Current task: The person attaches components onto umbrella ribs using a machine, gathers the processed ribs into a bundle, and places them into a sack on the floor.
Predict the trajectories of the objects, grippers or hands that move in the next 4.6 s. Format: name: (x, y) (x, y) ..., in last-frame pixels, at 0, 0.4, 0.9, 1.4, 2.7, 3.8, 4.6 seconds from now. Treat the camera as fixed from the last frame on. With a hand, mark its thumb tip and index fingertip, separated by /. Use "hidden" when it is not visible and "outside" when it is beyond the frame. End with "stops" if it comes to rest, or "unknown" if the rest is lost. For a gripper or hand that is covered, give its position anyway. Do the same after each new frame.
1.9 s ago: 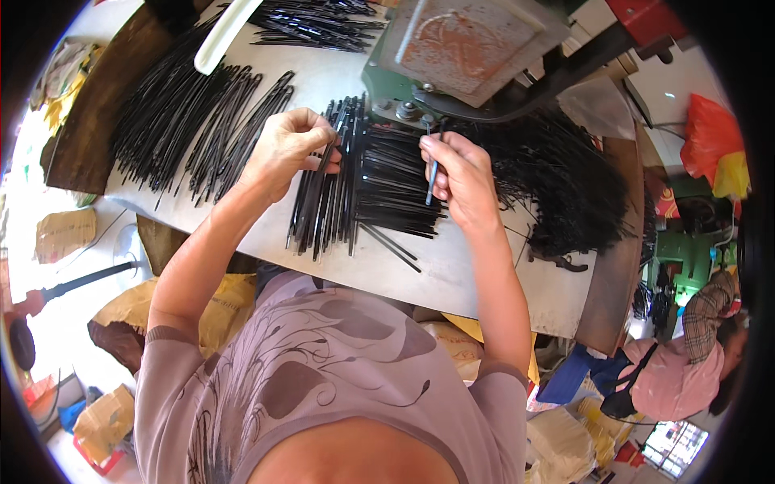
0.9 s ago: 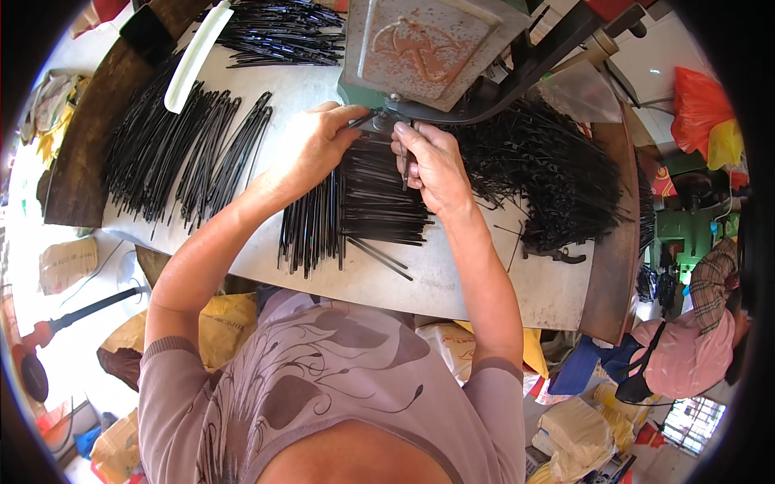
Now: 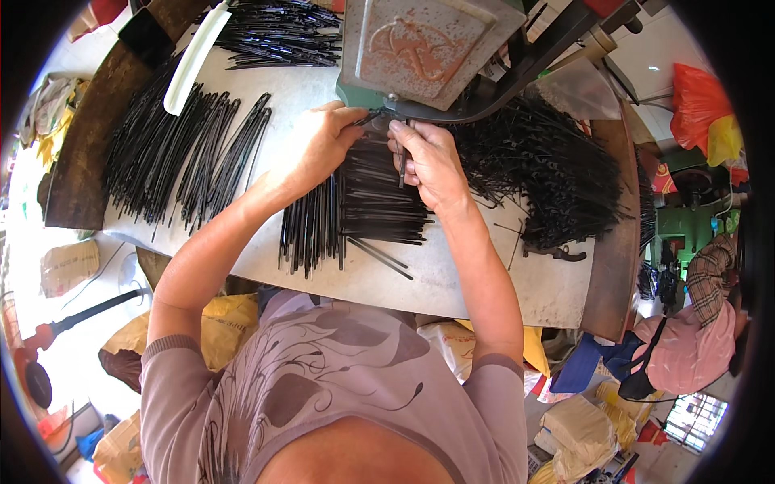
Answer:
long black umbrella rib: (333, 136) (333, 136) (321, 167) (370, 181) (381, 113) (362, 128) (329, 160)
left hand: (361, 128)/(366, 111) (355, 130)/(365, 111) (329, 154)/(329, 167) (375, 193)/(364, 205) (364, 96)/(367, 108) (339, 109)/(344, 112) (344, 143)/(348, 136)
right hand: (397, 124)/(391, 139) (395, 125)/(393, 139) (386, 126)/(384, 139) (409, 145)/(401, 150) (444, 115)/(433, 112) (531, 228)/(532, 212) (386, 147)/(386, 136)

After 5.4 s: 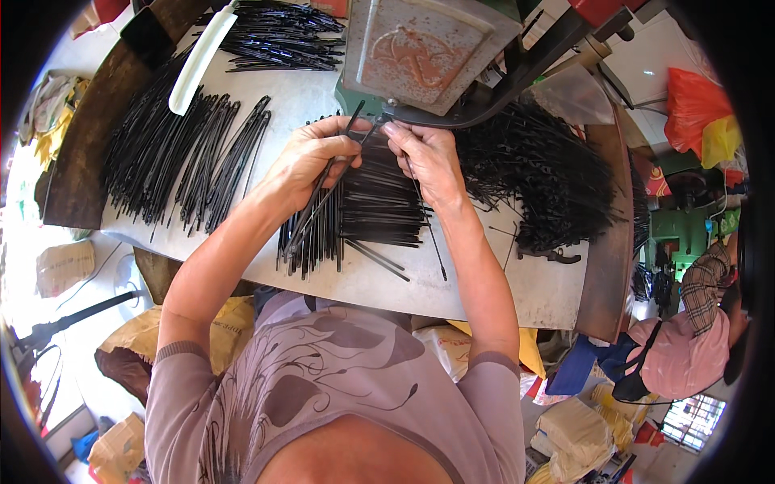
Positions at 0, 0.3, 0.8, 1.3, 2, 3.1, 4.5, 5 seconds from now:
thin black outer rib: (429, 218) (426, 218) (420, 220) (418, 223) (380, 222) (364, 213) hidden hidden
short black rib strut: (377, 254) (377, 254) (377, 254) (377, 254) (377, 254) (377, 254) (398, 254) (371, 195)
thin black connecting wire: hidden hidden hidden hidden hidden hidden (461, 195) (426, 158)
right hand: (390, 124)/(385, 134) (387, 122)/(386, 134) (386, 124)/(385, 135) (385, 127)/(384, 137) (384, 129)/(379, 143) (380, 126)/(377, 142) (489, 200)/(491, 190) (423, 147)/(416, 148)

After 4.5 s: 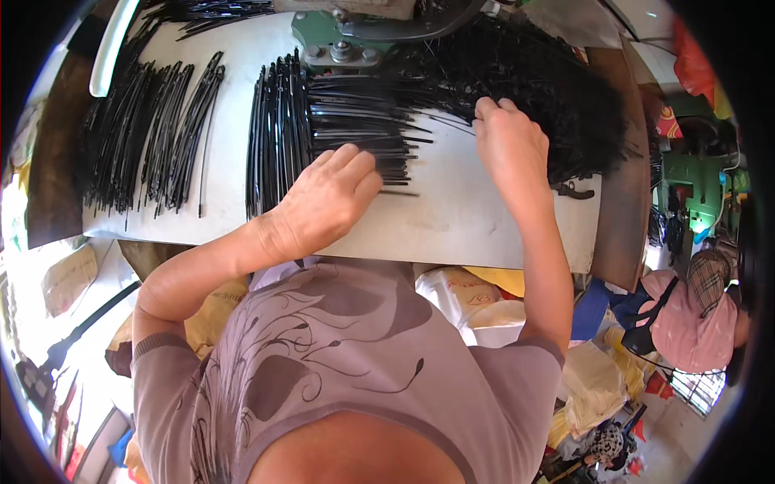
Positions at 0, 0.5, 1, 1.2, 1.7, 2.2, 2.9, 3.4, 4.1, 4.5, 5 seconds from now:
short black rib strut: (385, 191) (344, 127) (302, 67) (316, 62) (323, 58) (326, 54) (331, 50) (329, 65) (343, 96) (344, 93) (356, 130)
thin black connecting wire: (454, 120) (407, 80) (398, 48) (399, 48) (394, 49) (396, 47) (398, 49) (388, 62) (393, 69) (393, 76) (379, 113)
left hand: (356, 195)/(362, 187) (325, 77)/(324, 74) (304, 83)/(312, 83) (308, 78)/(313, 64) (318, 69)/(321, 56) (323, 64)/(327, 50) (316, 61)/(324, 49) (335, 52)/(337, 68) (342, 94)/(353, 85) (337, 94)/(348, 84) (323, 122)/(333, 117)
right hand: (487, 124)/(489, 113) (401, 67)/(394, 70) (391, 42)/(386, 43) (391, 43)/(387, 44) (387, 44)/(384, 43) (385, 38)/(379, 35) (387, 41)/(383, 42) (378, 65)/(373, 66) (420, 58)/(407, 62) (416, 70)/(427, 53) (404, 126)/(410, 109)

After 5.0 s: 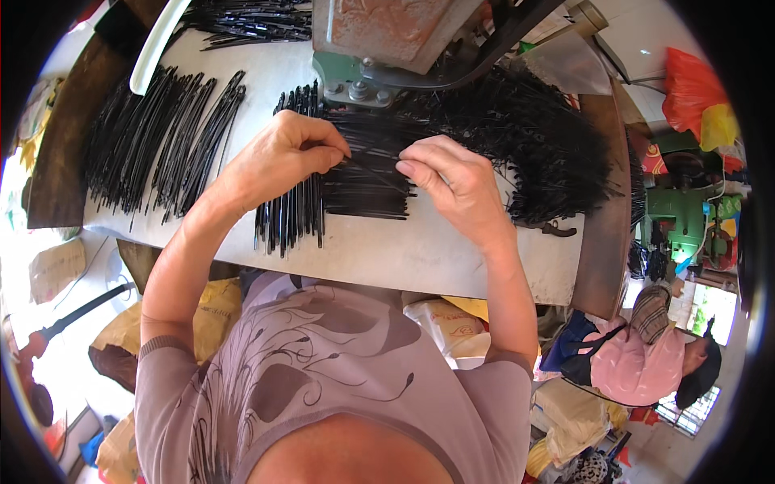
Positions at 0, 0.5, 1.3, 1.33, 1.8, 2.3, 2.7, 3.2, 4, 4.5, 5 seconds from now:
short black rib strut: (363, 169) (366, 193) (374, 222) (373, 223) (373, 242) (385, 196) (393, 164) (427, 170) (390, 137) (387, 131) (385, 132)
thin black connecting wire: (385, 156) (380, 187) (374, 206) (372, 207) (370, 217) hidden hidden hidden hidden hidden hidden
long black umbrella rib: hidden hidden hidden hidden hidden hidden hidden (272, 180) (305, 110) (301, 109) (286, 121)
left hand: (335, 160)/(343, 155) (328, 178)/(334, 178) (339, 202)/(343, 203) (339, 203)/(343, 203) (337, 215)/(341, 222) (328, 182)/(336, 186) (367, 171)/(373, 171) (269, 139)/(256, 141) (322, 112)/(321, 99) (328, 107)/(332, 86) (327, 107)/(335, 86)
right hand: (406, 169)/(412, 154) (410, 195)/(410, 181) (381, 205)/(407, 212) (381, 206)/(407, 213) (378, 213)/(398, 214) (425, 179)/(429, 145) (404, 156)/(393, 145) (426, 142)/(418, 151) (383, 96)/(384, 121) (380, 93)/(381, 117) (377, 96)/(370, 115)

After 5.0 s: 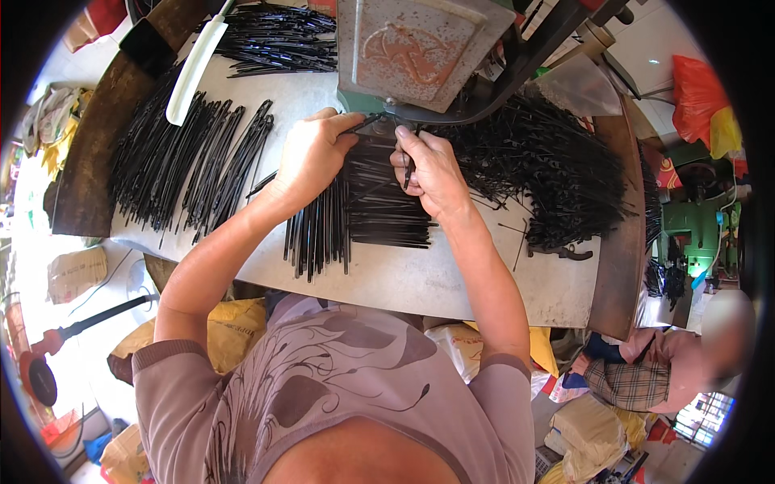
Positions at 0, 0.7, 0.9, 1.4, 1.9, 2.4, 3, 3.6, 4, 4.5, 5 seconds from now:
short black rib strut: (409, 163) (409, 162) (409, 160) (384, 154) (418, 155) hidden hidden hidden hidden hidden hidden
long black umbrella rib: (315, 151) (309, 152) (303, 149) (346, 185) (378, 164) (379, 117) (368, 114) (355, 113) (365, 121) (378, 139) (383, 135)
left hand: (354, 139)/(361, 118) (345, 137)/(361, 115) (343, 138)/(352, 115) (352, 179)/(345, 193) (375, 174)/(367, 156) (360, 111)/(366, 124) (352, 103)/(357, 113) (342, 105)/(348, 114) (349, 112)/(356, 125) (366, 130)/(376, 137) (362, 126)/(371, 133)
right hand: (401, 129)/(395, 147) (399, 129)/(400, 148) (397, 128)/(400, 148) (375, 142)/(367, 152) (428, 145)/(412, 143) (443, 119)/(429, 114) (437, 123)/(425, 119) (563, 214)/(567, 202) (452, 220)/(458, 211) (430, 179)/(434, 178) (447, 155)/(444, 160)

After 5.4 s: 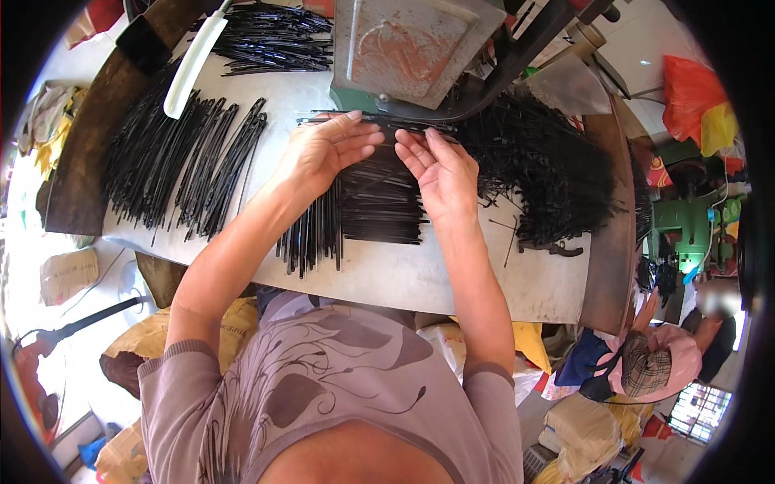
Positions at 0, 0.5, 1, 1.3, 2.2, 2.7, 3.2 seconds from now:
long black umbrella rib: (375, 117) (373, 113) (357, 115) (359, 112) (352, 145) (306, 160) (196, 146)
left hand: (353, 111)/(360, 117) (353, 108)/(355, 115) (330, 111)/(336, 116) (325, 99)/(331, 103) (315, 122)/(321, 127) (313, 136)/(313, 138) (211, 138)/(205, 145)
right hand: (432, 130)/(426, 132) (427, 120)/(416, 117) (409, 119)/(398, 117) (406, 113)/(395, 117) (415, 160)/(402, 161) (411, 239)/(410, 230) (576, 211)/(580, 204)

